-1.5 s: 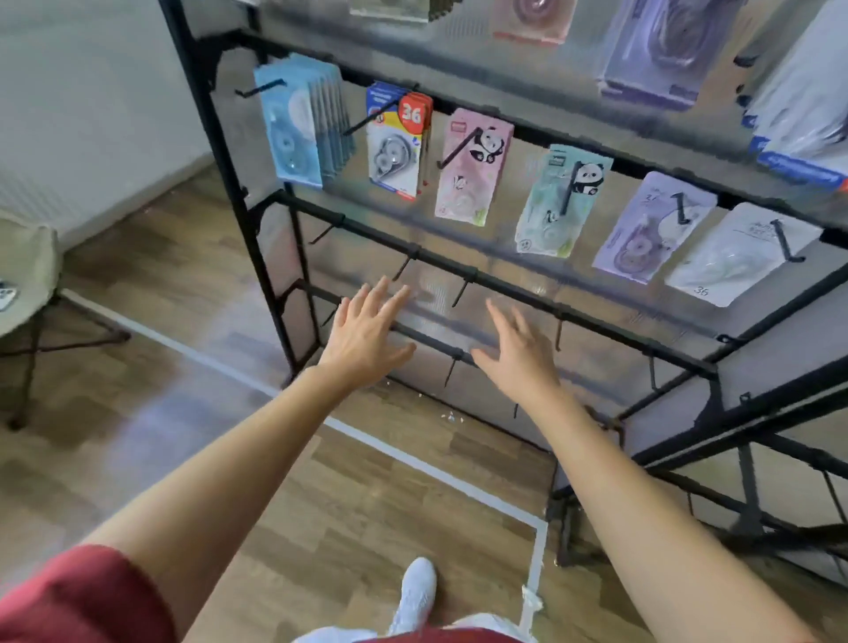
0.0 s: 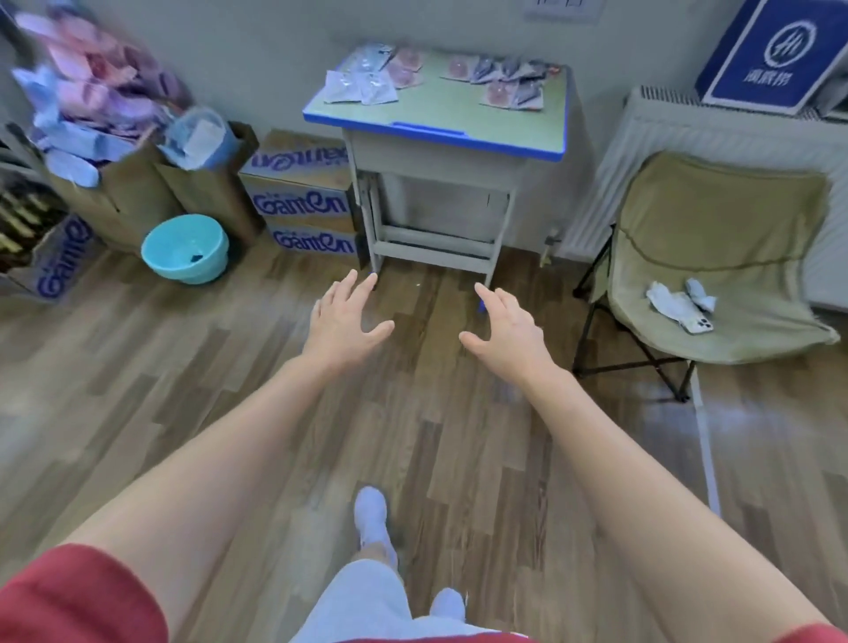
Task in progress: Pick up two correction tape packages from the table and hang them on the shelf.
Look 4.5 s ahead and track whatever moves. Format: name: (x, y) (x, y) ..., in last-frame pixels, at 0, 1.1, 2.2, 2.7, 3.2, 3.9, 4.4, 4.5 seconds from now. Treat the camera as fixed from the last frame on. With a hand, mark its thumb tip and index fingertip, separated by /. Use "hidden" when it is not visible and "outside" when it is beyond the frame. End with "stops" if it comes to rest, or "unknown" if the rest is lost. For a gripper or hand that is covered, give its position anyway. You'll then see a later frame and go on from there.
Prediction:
white correction tape package: (343, 86) (343, 86) (345, 100) (342, 103) (367, 100) (417, 254) (477, 482) (524, 542)
white correction tape package: (378, 88) (378, 88) (395, 81) (396, 81) (406, 101) (393, 307) outside outside
left hand: (388, 317)/(369, 270) (341, 93)/(324, 73) (369, 95)/(345, 78) (360, 102)/(348, 83) (375, 105)/(385, 82) (404, 270)/(445, 250) (447, 518)/(516, 523) (495, 588)/(576, 599)
right hand: (462, 330)/(478, 282) (374, 98)/(385, 77) (384, 98)/(399, 78) (385, 98)/(402, 78) (384, 117)/(413, 103) (367, 306)/(409, 316) (377, 594)/outside outside

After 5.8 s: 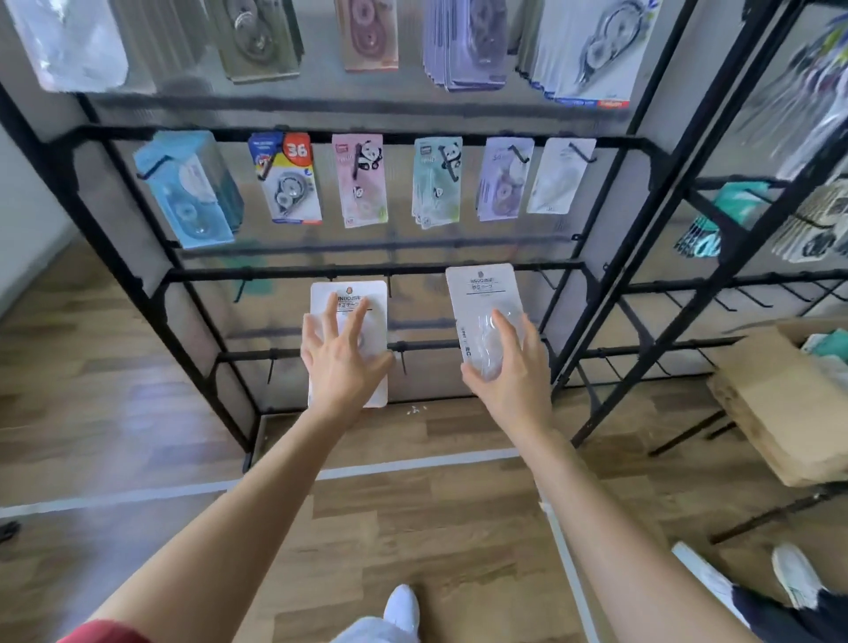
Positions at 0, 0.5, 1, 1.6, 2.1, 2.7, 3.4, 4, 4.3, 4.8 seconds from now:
white correction tape package: (348, 343) (425, 260) (489, 239) (488, 237) (517, 235) (593, 188) (579, 181) (577, 176) (577, 176) hidden
white correction tape package: (488, 322) (588, 169) (666, 130) (628, 131) (636, 121) (636, 121) hidden hidden hidden hidden
left hand: (384, 350)/(363, 297) (450, 278)/(437, 232) (505, 253)/(489, 211) (503, 251)/(486, 210) (532, 255)/(518, 210) (606, 212)/(601, 170) (592, 201)/(582, 160) (567, 242)/(552, 194) (496, 308)/(470, 269) outside/(237, 635)
right hand: (465, 363)/(495, 311) (527, 261)/(559, 224) (568, 228)/(595, 193) (549, 210)/(572, 176) (568, 237)/(583, 206) (597, 282)/(608, 252) (591, 288)/(600, 260) (584, 293)/(590, 264) (533, 330)/(530, 295) (384, 596)/(347, 545)

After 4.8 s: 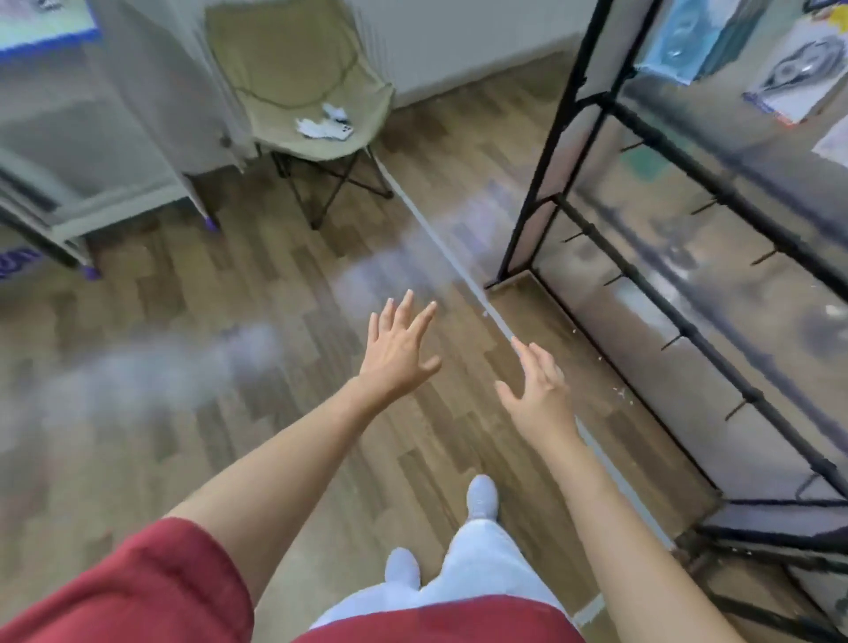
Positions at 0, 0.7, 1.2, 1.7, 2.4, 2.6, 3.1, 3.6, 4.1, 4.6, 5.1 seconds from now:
left hand: (440, 353)/(432, 296) (103, 272)/(63, 242) outside outside outside outside outside outside outside outside outside
right hand: (497, 381)/(513, 336) (160, 252)/(155, 216) outside outside outside outside outside outside outside outside outside

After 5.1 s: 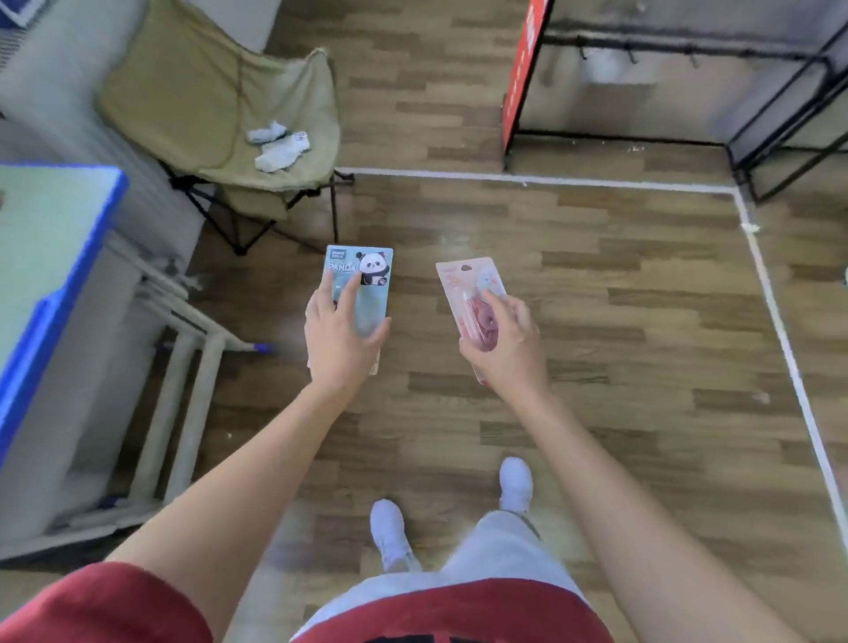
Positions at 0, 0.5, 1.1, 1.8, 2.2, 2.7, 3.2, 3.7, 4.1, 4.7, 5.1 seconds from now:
teal panda correction tape package: (351, 306) (630, 230) (744, 80) outside outside outside outside outside outside stops
pink correction tape package: (478, 316) (786, 263) outside outside outside outside outside outside outside outside outside
left hand: (384, 316)/(354, 269) (670, 240)/(650, 191) (786, 84)/(768, 41) outside outside outside outside outside outside outside outside
right hand: (464, 337)/(481, 288) (760, 283)/(784, 239) outside outside outside outside outside outside outside outside outside

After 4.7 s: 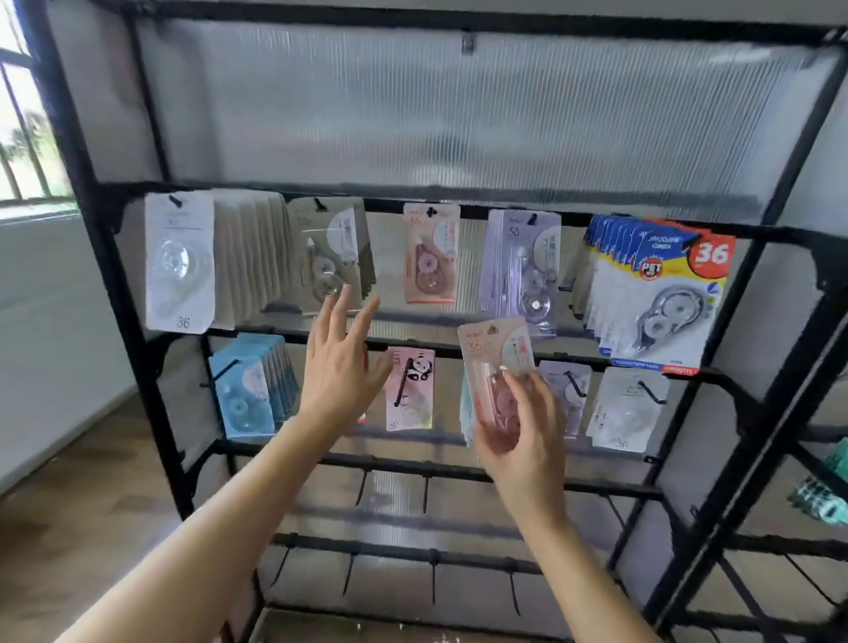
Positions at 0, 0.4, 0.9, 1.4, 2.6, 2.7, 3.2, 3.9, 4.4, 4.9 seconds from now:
pink correction tape package: (501, 382) (427, 284) (420, 248) (421, 250) (383, 358) hidden hidden hidden hidden hidden
left hand: (389, 347)/(373, 293) (357, 299)/(336, 244) (358, 275)/(338, 227) (364, 271)/(343, 221) outside outside unknown
right hand: (474, 426)/(504, 376) (418, 325)/(448, 280) (413, 286)/(440, 247) (412, 288)/(429, 238) outside/(176, 629) outside unknown

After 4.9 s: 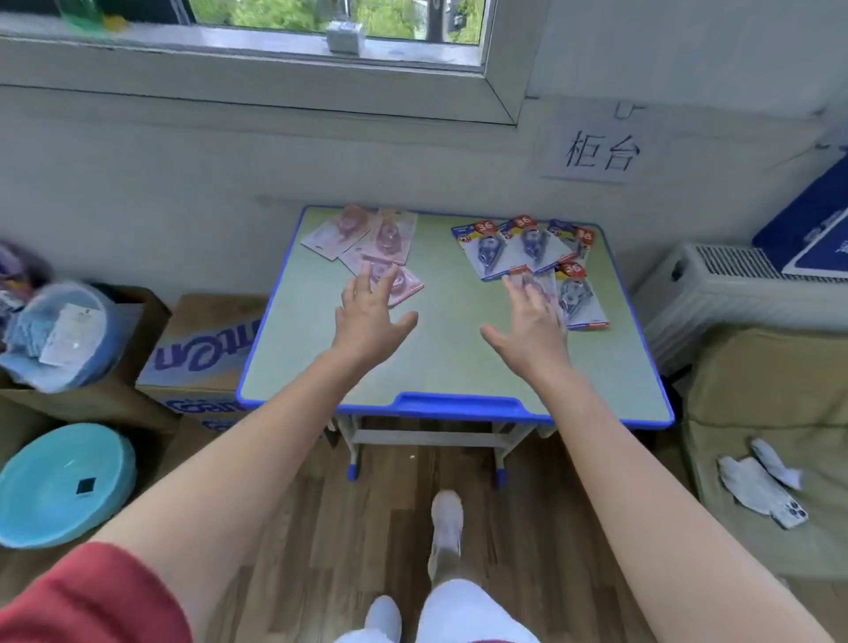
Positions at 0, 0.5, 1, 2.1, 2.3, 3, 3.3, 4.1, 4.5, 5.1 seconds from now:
pink correction tape package: (390, 236) (390, 236) (393, 231) (410, 238) (421, 253) (590, 526) outside hidden hidden hidden
blue and red 36 correction tape package: (486, 249) (486, 249) (485, 247) (485, 257) (496, 282) outside outside hidden hidden hidden
left hand: (411, 307)/(392, 262) (420, 254)/(403, 224) (412, 250)/(395, 223) (419, 258)/(414, 233) (429, 274)/(429, 246) (571, 562)/(617, 530) outside unknown
right hand: (484, 321)/(508, 273) (481, 258)/(499, 225) (468, 260)/(491, 230) (474, 262)/(493, 237) (482, 287)/(511, 263) outside outside unknown

